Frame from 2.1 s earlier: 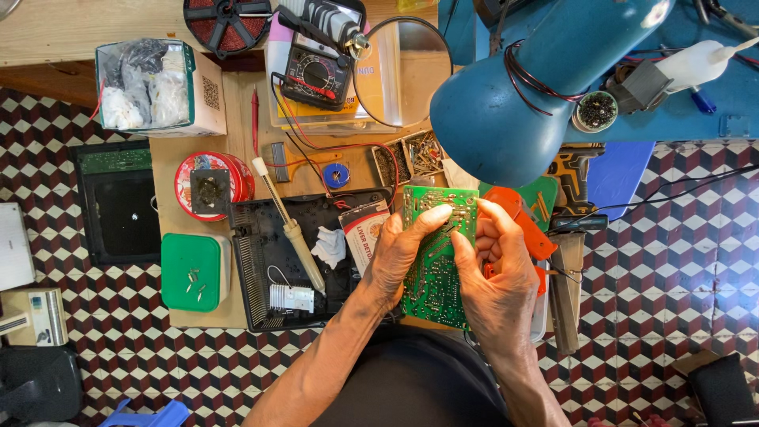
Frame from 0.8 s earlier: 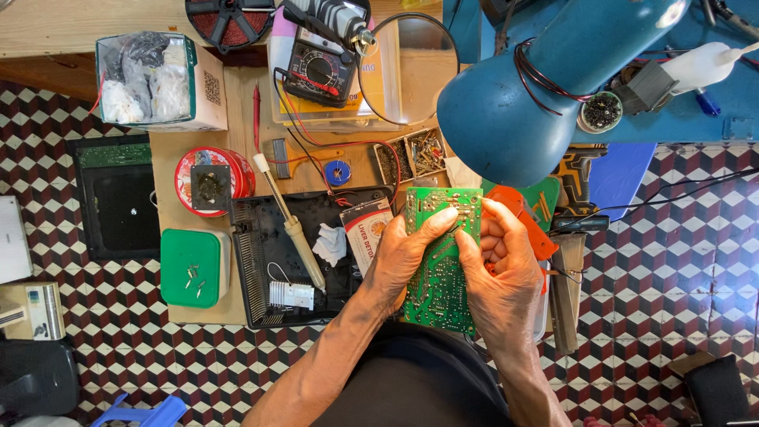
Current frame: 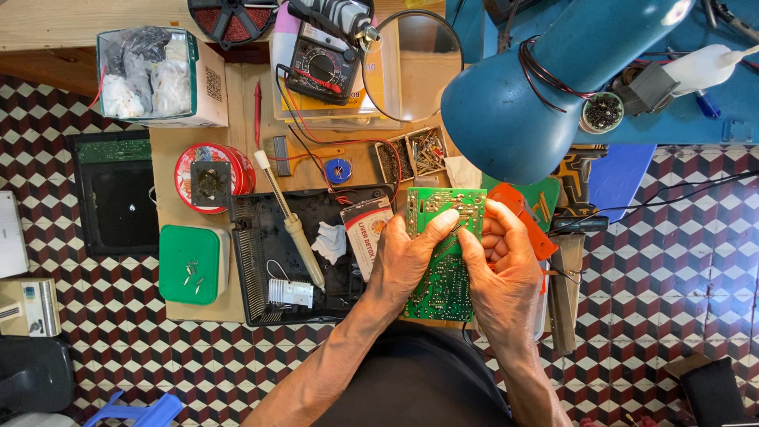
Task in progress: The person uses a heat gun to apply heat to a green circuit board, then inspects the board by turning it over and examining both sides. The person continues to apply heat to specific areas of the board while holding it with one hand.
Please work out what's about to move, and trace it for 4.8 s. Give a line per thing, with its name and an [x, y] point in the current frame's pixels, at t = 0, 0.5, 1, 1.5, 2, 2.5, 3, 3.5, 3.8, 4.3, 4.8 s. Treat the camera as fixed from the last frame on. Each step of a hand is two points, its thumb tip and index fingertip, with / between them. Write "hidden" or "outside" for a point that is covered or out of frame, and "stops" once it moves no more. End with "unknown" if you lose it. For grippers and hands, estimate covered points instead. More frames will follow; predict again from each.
green circuit board: [444, 254] [441, 260] [441, 259] [422, 254] [416, 262] [423, 267] [435, 263] [437, 255] stops
orange soldering gun with vents: [521, 218] [521, 218] [521, 218] [521, 218] [518, 203] [556, 230] [695, 173] [660, 162] [663, 164] [653, 170] [650, 167]
left hand: [450, 217]/[454, 209] [442, 211]/[456, 208] [441, 210]/[456, 208] [423, 207]/[430, 203] [418, 215]/[428, 212] [426, 218]/[433, 217] [439, 212]/[445, 211] [437, 204]/[442, 205] [438, 202]/[443, 202] [438, 202]/[443, 204] [444, 202]/[455, 202]
right hand: [463, 235]/[485, 201] [460, 236]/[482, 202] [455, 239]/[476, 202] [567, 270]/[588, 267] [524, 222]/[542, 188] [559, 251]/[579, 221] [640, 161]/[634, 166] [608, 155]/[600, 168] [612, 159]/[641, 142] [607, 157]/[635, 137] [607, 159]/[634, 145]

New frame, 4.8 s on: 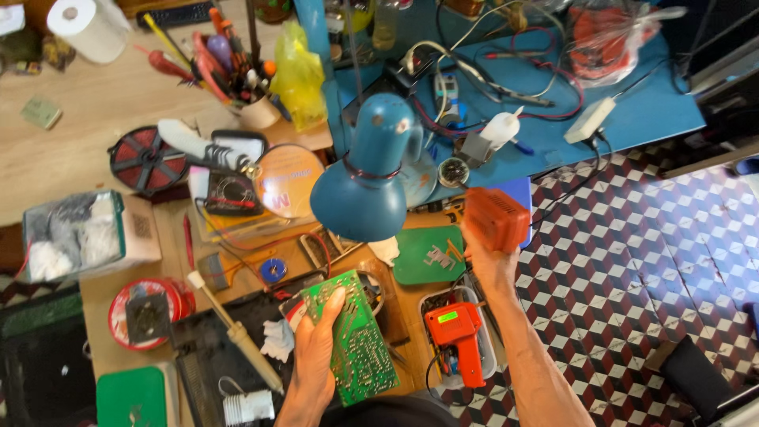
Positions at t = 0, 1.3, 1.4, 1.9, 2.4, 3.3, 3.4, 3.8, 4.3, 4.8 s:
green circuit board: [350, 337] [368, 329] stops
orange soldering gun with vents: [495, 221] [463, 336] [461, 337] [467, 339] [472, 339] [462, 341] [461, 341] [462, 339] [465, 341] [468, 341]
left hand: [339, 290]/[354, 287] [355, 300]/[359, 289] stops
right hand: [467, 221]/[485, 206] [425, 353]/[428, 340] [424, 354]/[426, 339] [426, 357]/[431, 336] [434, 359]/[439, 336] [422, 356]/[429, 335] [422, 356]/[428, 332] [425, 357]/[429, 331] [426, 359]/[430, 335] [430, 360]/[434, 334]

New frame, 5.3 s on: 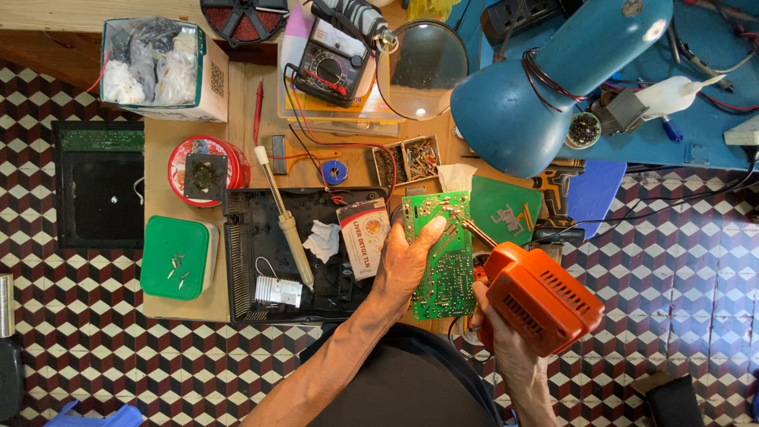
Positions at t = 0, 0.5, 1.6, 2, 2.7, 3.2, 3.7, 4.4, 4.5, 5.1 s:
right hand: [484, 299]/[497, 273] [505, 305]/[501, 279] [478, 295]/[490, 280] [479, 294]/[494, 275] [480, 295]/[491, 275] [483, 297]/[496, 275] [480, 291]/[487, 278] [479, 300]/[493, 284] [480, 297]/[497, 280] [490, 294]/[494, 281]

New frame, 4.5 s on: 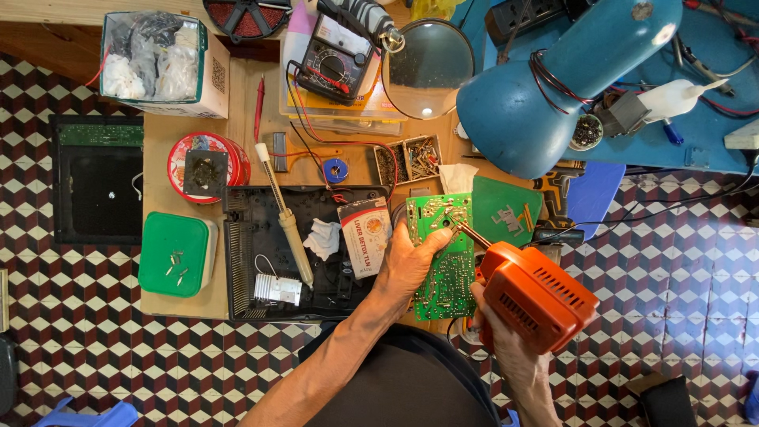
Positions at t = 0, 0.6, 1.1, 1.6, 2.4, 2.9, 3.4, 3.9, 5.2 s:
orange soldering gun with vents: [531, 295] [549, 296] [545, 295] [543, 295] [542, 295] [537, 296] [538, 305] [553, 308] [545, 299]
right hand: [481, 298]/[499, 282] [492, 296]/[496, 282] [490, 295]/[493, 281] [495, 298]/[498, 275] [487, 298]/[494, 279] [490, 299]/[505, 280] [495, 318]/[518, 302] [518, 328]/[520, 303] [501, 304]/[516, 286]

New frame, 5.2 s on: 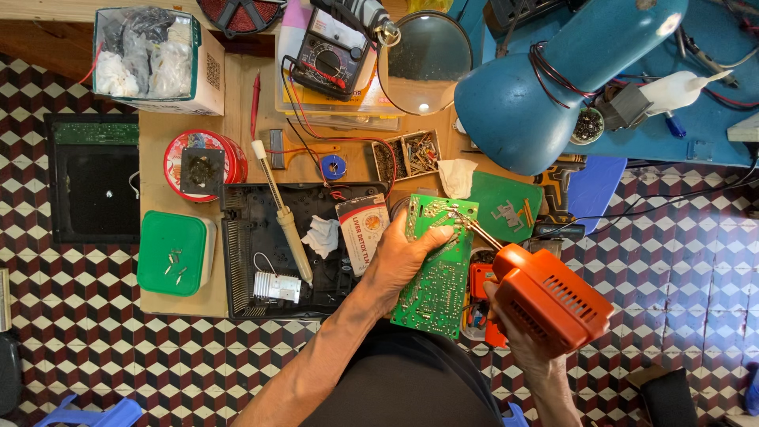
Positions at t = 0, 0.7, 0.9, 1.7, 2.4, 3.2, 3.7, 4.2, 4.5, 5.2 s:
orange soldering gun with vents: [544, 297] [548, 300] [547, 296] [560, 304] [548, 294] [554, 295] [553, 294] stops
left hand: [447, 230]/[442, 215] [448, 230]/[444, 218] [449, 231]/[444, 218] [451, 231]/[441, 210] [450, 229]/[441, 211] [449, 231]/[438, 214] [449, 232]/[435, 212] [449, 231]/[437, 212] [447, 230]/[442, 216] [445, 229]/[426, 212]
right hand: [500, 302]/[515, 284] [500, 305]/[523, 282] [502, 309]/[525, 282] [494, 307]/[500, 287] [502, 307]/[506, 282] [500, 302]/[515, 279] [500, 306]/[508, 280] [498, 298]/[503, 279] [496, 294]/[517, 271] [497, 293]/[507, 274]

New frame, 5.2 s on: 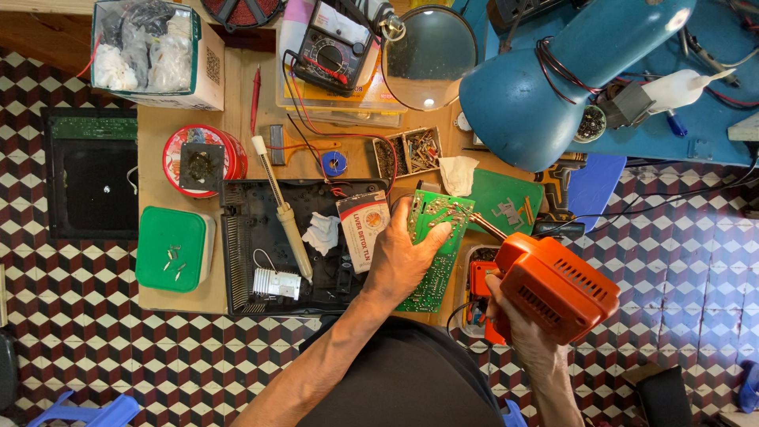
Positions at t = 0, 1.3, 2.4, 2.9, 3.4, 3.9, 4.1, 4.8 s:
green circuit board: [433, 250] [430, 251] [433, 259] [433, 260] [432, 258] [432, 259] [432, 259] [418, 254]
orange soldering gun with vents: [550, 286] [549, 292] [547, 289] [545, 288] [546, 289] [547, 290] [547, 289] [564, 301]
left hand: [447, 225]/[428, 208] [444, 226]/[431, 211] [446, 227]/[437, 209] [447, 228]/[439, 209] [447, 227]/[438, 210] [447, 229]/[436, 209] [445, 229]/[435, 211] [430, 224]/[422, 208]
right hand: [497, 289]/[507, 271] [496, 298]/[512, 275] [494, 298]/[503, 274] [492, 292]/[503, 270] [495, 294]/[507, 270] [497, 298]/[506, 272] [496, 298]/[513, 275] [508, 297]/[514, 291]

